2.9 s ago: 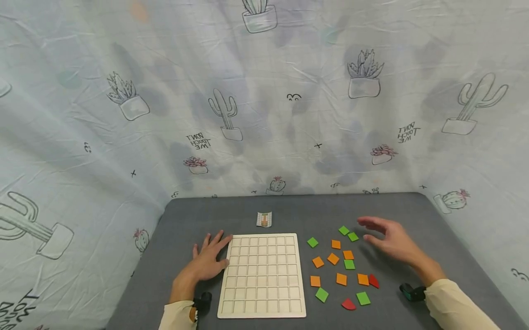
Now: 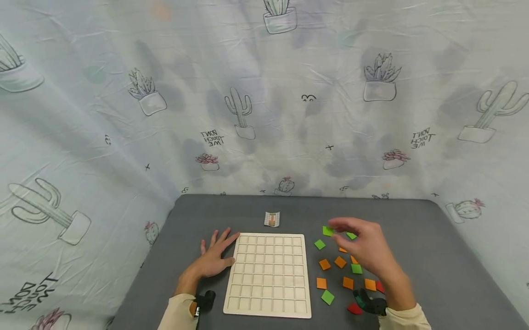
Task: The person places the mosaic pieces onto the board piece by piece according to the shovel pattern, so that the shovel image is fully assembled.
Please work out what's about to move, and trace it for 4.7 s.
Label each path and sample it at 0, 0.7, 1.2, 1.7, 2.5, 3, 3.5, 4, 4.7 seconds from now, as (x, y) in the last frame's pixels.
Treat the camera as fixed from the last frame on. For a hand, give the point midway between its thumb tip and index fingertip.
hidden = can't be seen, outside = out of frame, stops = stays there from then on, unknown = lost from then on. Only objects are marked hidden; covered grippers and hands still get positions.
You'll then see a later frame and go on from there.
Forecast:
green square tile: (328, 231) (295, 223) (273, 221) (263, 227) (260, 234) stops
right hand: (330, 232) (295, 225) (271, 222) (261, 227) (256, 234) (256, 235) (259, 235) (292, 238) (337, 239)

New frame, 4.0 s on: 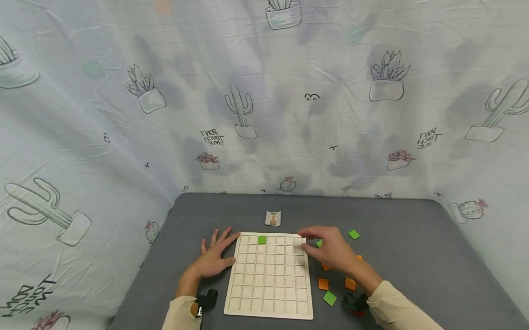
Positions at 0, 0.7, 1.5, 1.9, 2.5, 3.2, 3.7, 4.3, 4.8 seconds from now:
green square tile: (354, 235) (354, 235) (354, 235) (354, 235) (354, 237) (354, 237) (355, 235) (339, 238) (315, 230)
right hand: (297, 243) (343, 243) (356, 236) (354, 233) (355, 237) (355, 238) (356, 238) (340, 241) (316, 233)

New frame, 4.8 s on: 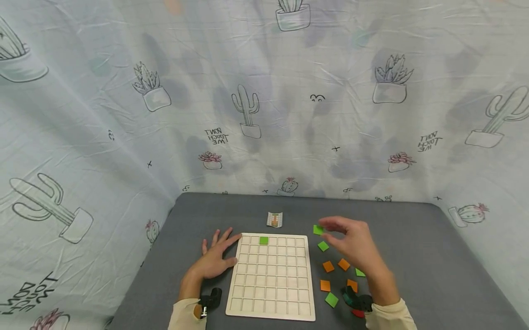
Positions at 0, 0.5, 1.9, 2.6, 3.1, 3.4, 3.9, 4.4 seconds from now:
green square tile: (318, 230) (300, 232) (274, 239) stops
right hand: (319, 232) (299, 234) (271, 239) (269, 240) (273, 241) (283, 247) (315, 270) (347, 290)

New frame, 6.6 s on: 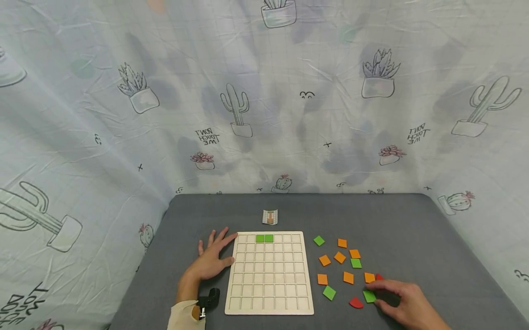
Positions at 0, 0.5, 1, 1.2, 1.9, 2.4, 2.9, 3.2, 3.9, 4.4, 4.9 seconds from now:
green square tile: (369, 297) (371, 292) (365, 271) (357, 263) (328, 244) (318, 228) (306, 225) (299, 225) (286, 230) (281, 234) (279, 238)
right hand: (370, 300) (373, 296) (367, 274) (359, 267) (330, 247) (320, 232) (307, 227) (299, 227) (285, 231) (280, 234) (277, 238)

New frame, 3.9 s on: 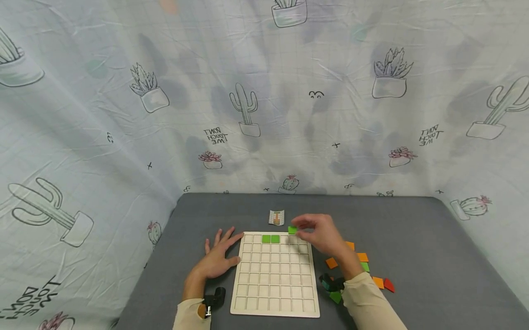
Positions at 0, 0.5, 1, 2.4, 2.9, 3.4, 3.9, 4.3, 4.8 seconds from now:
green square tile: (293, 230) (288, 234) (286, 238) stops
right hand: (292, 231) (287, 234) (283, 238) (289, 245) (317, 258) (347, 273) (369, 279) (378, 283) (383, 286)

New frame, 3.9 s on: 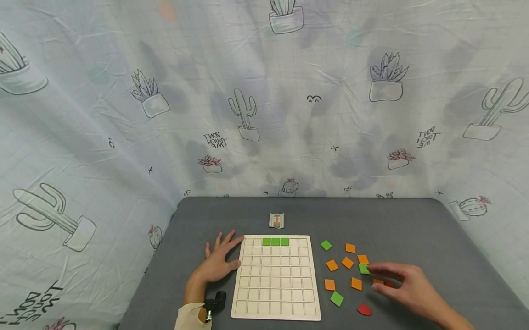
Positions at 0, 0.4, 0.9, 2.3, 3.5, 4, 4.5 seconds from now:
red quarter-circle tile: (388, 284) (388, 284) (389, 287) (390, 302) (341, 290) (315, 287) (294, 298)
right hand: (369, 281) (379, 284) (384, 288) (386, 307) (337, 295) (310, 291) (290, 304)

